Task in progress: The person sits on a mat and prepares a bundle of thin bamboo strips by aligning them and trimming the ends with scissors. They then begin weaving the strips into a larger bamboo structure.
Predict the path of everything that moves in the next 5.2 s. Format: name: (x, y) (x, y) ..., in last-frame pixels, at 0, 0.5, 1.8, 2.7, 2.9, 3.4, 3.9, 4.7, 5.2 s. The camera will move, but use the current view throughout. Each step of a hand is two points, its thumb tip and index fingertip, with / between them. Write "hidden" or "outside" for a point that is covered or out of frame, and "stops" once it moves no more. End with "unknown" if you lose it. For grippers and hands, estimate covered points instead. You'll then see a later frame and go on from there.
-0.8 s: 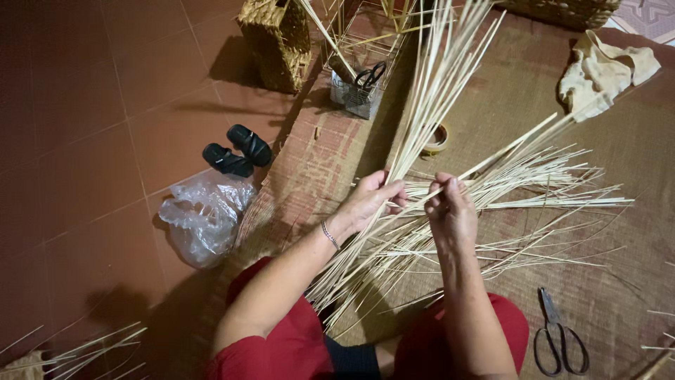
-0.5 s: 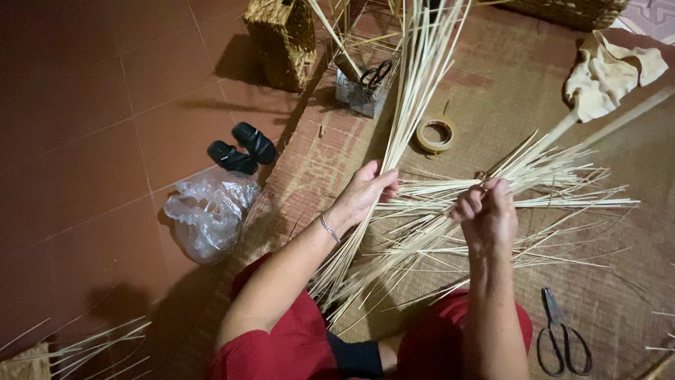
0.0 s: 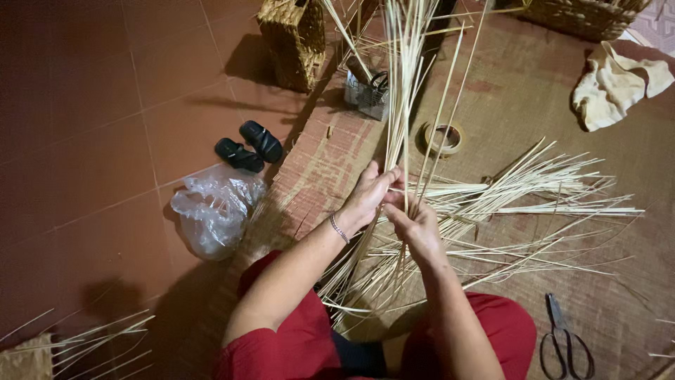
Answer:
large bundle of bamboo strips: (393, 156) (393, 158) (392, 150) (433, 183) (420, 177) (361, 141) (394, 160) (411, 164) (405, 169)
small bunch of bamboo strips: (418, 195) (437, 193) (624, 260) (489, 194) (497, 196) (612, 256) (584, 212) (462, 176) (469, 178)
left hand: (397, 170)/(391, 168) (399, 170)/(397, 170) (392, 173)/(389, 174) (426, 210)/(425, 206) (417, 200)/(417, 200) (366, 158)/(366, 160) (396, 181)/(393, 179) (407, 188)/(405, 187) (406, 185)/(407, 183)
right hand: (387, 210)/(389, 202) (413, 212)/(412, 206) (621, 235)/(639, 243) (454, 193)/(454, 199) (467, 196)/(469, 204) (615, 238)/(616, 241) (599, 205)/(577, 199) (439, 165)/(438, 168) (461, 169)/(455, 176)

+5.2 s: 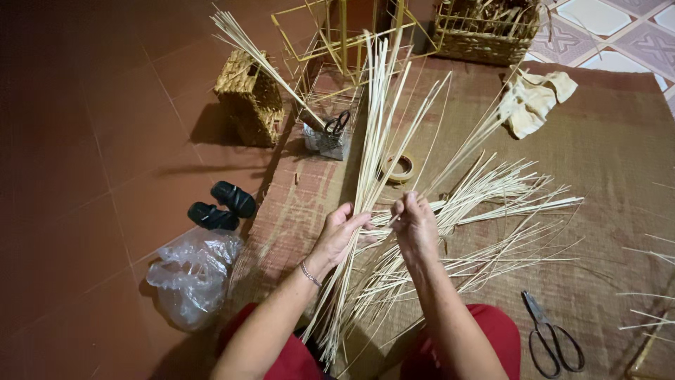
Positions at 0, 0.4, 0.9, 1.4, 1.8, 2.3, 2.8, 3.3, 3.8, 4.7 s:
large bundle of bamboo strips: (364, 201) (364, 200) (364, 197) (363, 197) (364, 199) (369, 200) (370, 197) (357, 190) (368, 193) (319, 175)
small bunch of bamboo strips: (418, 198) (410, 198) (415, 200) (420, 201) (408, 195) (405, 196) (409, 201) (464, 211) (437, 202) (504, 210)
left hand: (368, 214)/(368, 212) (371, 216)/(367, 213) (370, 215)/(367, 212) (364, 215)/(362, 214) (368, 219)/(366, 215) (371, 220)/(370, 216) (374, 218)/(371, 214) (364, 209)/(360, 207) (371, 216)/(370, 211) (329, 191)/(328, 193)
right hand: (410, 192)/(406, 199) (395, 190)/(397, 195) (399, 194)/(398, 200) (409, 197)/(405, 193) (400, 194)/(393, 189) (397, 199)/(398, 195) (400, 199)/(400, 207) (480, 197)/(470, 201) (424, 187)/(418, 190) (495, 188)/(498, 188)

